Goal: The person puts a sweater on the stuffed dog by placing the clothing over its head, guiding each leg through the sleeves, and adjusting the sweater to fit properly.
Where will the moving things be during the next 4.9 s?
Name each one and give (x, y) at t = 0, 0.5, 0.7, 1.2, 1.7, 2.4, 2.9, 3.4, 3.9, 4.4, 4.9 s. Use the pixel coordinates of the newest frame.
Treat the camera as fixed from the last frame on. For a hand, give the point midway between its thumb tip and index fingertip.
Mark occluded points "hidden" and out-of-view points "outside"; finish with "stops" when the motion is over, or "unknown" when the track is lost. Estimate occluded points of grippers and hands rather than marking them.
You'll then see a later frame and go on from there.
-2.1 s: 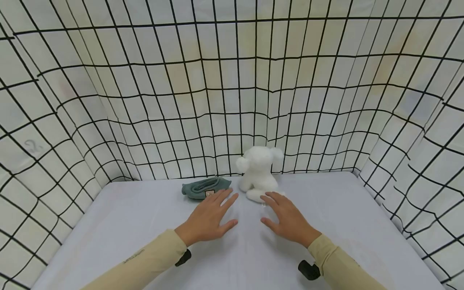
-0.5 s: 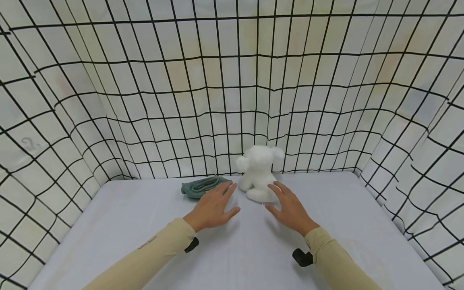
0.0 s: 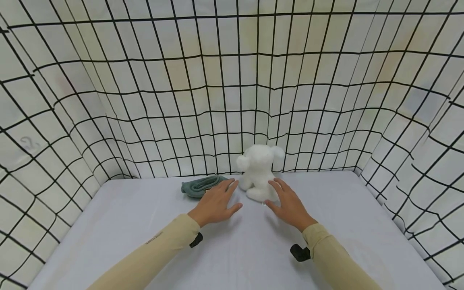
right hand: (258, 191) (259, 188) (259, 186) (259, 184) (258, 182) (256, 179) (257, 177) (262, 177) (265, 177) (261, 178) (260, 178)

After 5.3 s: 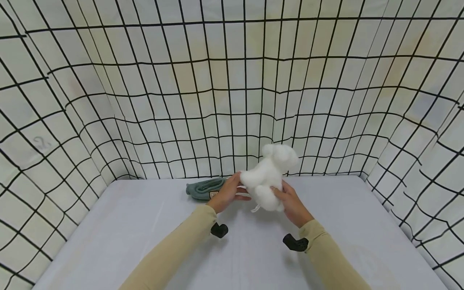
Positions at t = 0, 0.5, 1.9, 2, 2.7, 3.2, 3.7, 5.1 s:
left hand: (238, 173) (237, 173) (243, 185) (243, 186) (241, 190) (242, 189) (243, 188) (234, 191)
right hand: (261, 180) (263, 177) (262, 182) (262, 183) (260, 186) (261, 187) (263, 187) (256, 198)

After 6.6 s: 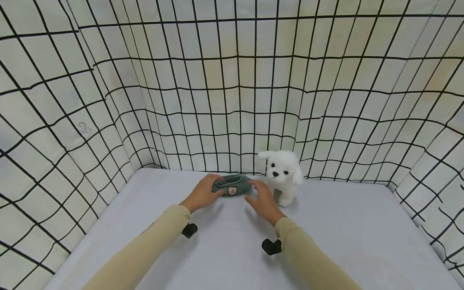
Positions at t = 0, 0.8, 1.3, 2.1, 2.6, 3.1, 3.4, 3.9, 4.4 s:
small green sweater: (232, 185) (231, 185) (231, 191) (233, 195) (236, 195) (242, 199) (250, 199) (260, 201) (267, 200)
left hand: (215, 184) (216, 188) (215, 192) (214, 196) (217, 194) (226, 191) (233, 191) (243, 186) (247, 187)
right hand: (237, 189) (229, 187) (229, 195) (234, 198) (237, 196) (241, 195) (249, 197) (262, 197) (270, 198)

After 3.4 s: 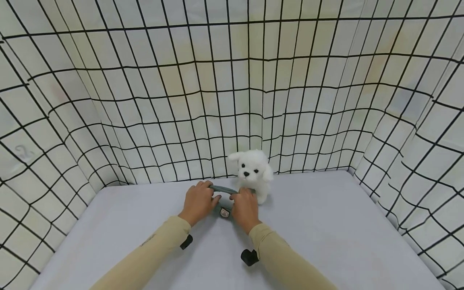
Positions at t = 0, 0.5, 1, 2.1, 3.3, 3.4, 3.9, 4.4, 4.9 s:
white stuffed dog: (253, 175) (253, 175) (253, 175) (253, 175) (249, 176) (249, 176) (250, 181) (252, 184) (253, 184)
small green sweater: (224, 203) (234, 203) (241, 201) (246, 181) (250, 165) (249, 165) (252, 169) (252, 177) (253, 182)
left hand: (206, 197) (217, 190) (220, 191) (226, 179) (232, 168) (232, 170) (235, 173) (237, 177) (243, 181)
right hand: (223, 201) (236, 199) (244, 198) (249, 184) (247, 170) (247, 171) (249, 179) (251, 183) (250, 184)

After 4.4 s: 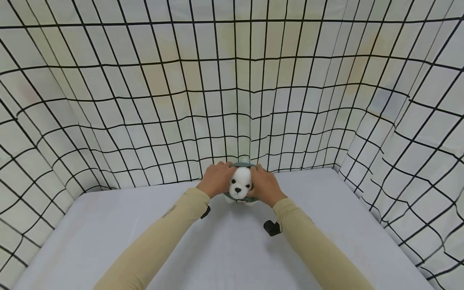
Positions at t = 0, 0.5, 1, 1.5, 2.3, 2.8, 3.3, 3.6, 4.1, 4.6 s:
white stuffed dog: (241, 184) (242, 185) (244, 181) (244, 180) (240, 181) (236, 182) (238, 182) (238, 181) (231, 187) (232, 200)
small green sweater: (241, 177) (242, 182) (243, 197) (241, 197) (236, 194) (235, 195) (235, 192) (234, 189) (227, 192) (230, 200)
left hand: (226, 178) (232, 182) (229, 181) (228, 180) (221, 188) (221, 188) (227, 193) (218, 187) (205, 186) (210, 190)
right hand: (240, 183) (239, 184) (242, 184) (242, 184) (234, 173) (224, 173) (229, 171) (233, 170) (234, 178) (239, 192)

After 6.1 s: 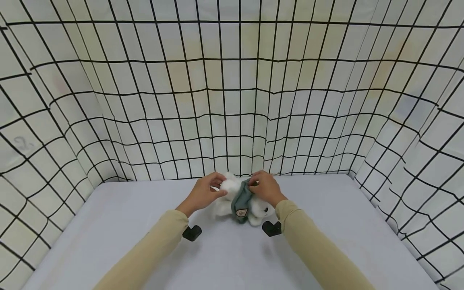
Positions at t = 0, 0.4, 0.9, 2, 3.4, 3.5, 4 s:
left hand: (219, 187) (221, 188) (225, 189) (220, 190) (219, 186) (222, 185) (228, 194)

